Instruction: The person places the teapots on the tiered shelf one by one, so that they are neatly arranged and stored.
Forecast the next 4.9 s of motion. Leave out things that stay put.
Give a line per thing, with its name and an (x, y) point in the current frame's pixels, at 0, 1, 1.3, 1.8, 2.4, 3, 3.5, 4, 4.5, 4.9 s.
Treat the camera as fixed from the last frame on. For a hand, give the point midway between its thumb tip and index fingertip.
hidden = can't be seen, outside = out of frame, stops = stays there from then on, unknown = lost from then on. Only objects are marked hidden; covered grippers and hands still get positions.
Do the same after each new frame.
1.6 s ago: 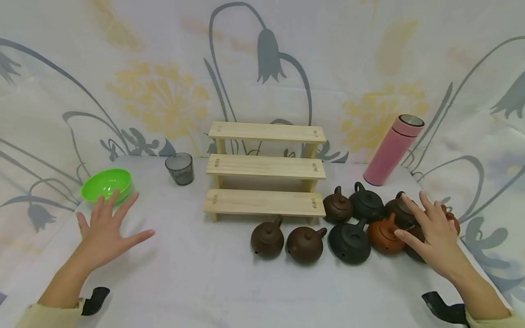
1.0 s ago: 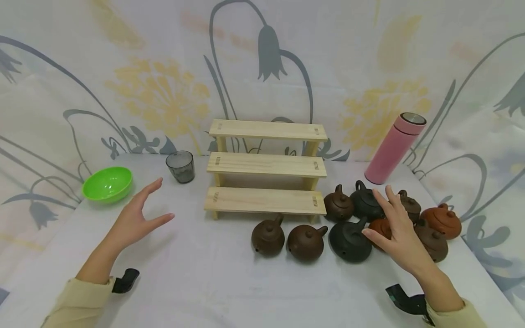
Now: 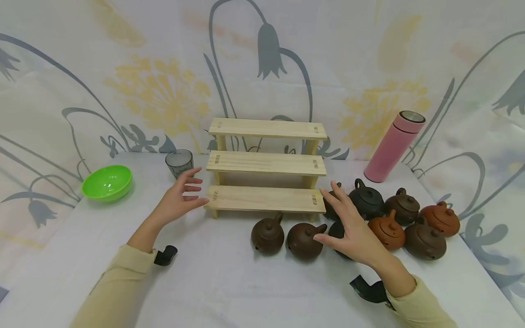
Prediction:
dark brown clay teapot: (267, 235) (267, 235) (267, 235) (267, 235) (264, 239) (263, 240) (262, 241) (254, 209) (249, 154) (244, 123)

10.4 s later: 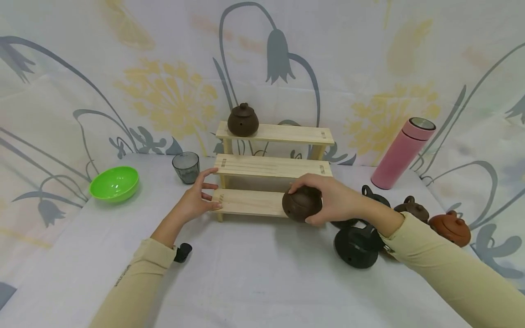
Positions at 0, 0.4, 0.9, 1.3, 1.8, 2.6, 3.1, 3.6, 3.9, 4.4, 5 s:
round brown clay teapot: (302, 202) (292, 164) (286, 132) (283, 127) stops
wide black clay teapot: (355, 247) (355, 247) (355, 247) (355, 247) (355, 247) (355, 247) (355, 247) (355, 247) (355, 247) (355, 246) (345, 250)
right hand: (300, 206) (290, 167) (284, 135) (284, 128) (286, 129) (319, 164) (341, 192) (355, 217) (355, 229) (351, 243) (344, 250)

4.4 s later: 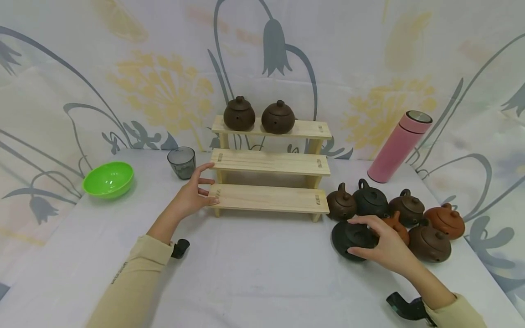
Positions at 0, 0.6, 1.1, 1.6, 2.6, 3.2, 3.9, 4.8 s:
wide black clay teapot: (353, 239) (342, 244) (341, 244) (347, 233) (333, 164) (320, 137) (313, 125) (313, 123)
right hand: (348, 236) (341, 243) (337, 243) (344, 231) (331, 163) (317, 135) (315, 122) (326, 132)

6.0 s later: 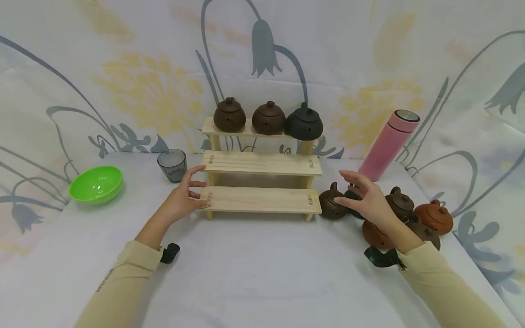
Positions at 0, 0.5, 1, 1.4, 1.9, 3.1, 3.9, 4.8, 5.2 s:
small brown clay teapot: (332, 203) (332, 203) (334, 203) (332, 211) (334, 225) (306, 195) (266, 178) (234, 160) (231, 159)
right hand: (338, 185) (335, 195) (331, 202) (329, 212) (331, 223) (304, 196) (263, 179) (232, 158) (233, 158)

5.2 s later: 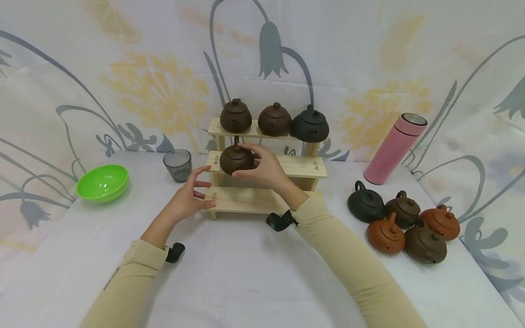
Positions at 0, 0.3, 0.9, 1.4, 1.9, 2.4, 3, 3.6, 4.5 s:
orange-red clay teapot: (386, 235) (386, 235) (386, 235) (386, 235) (386, 235) (386, 235) (386, 235) (374, 239) (354, 236)
right hand: (239, 159) (251, 160) (295, 168) (321, 171) (341, 185) (357, 197) (376, 213) (371, 231) (349, 233)

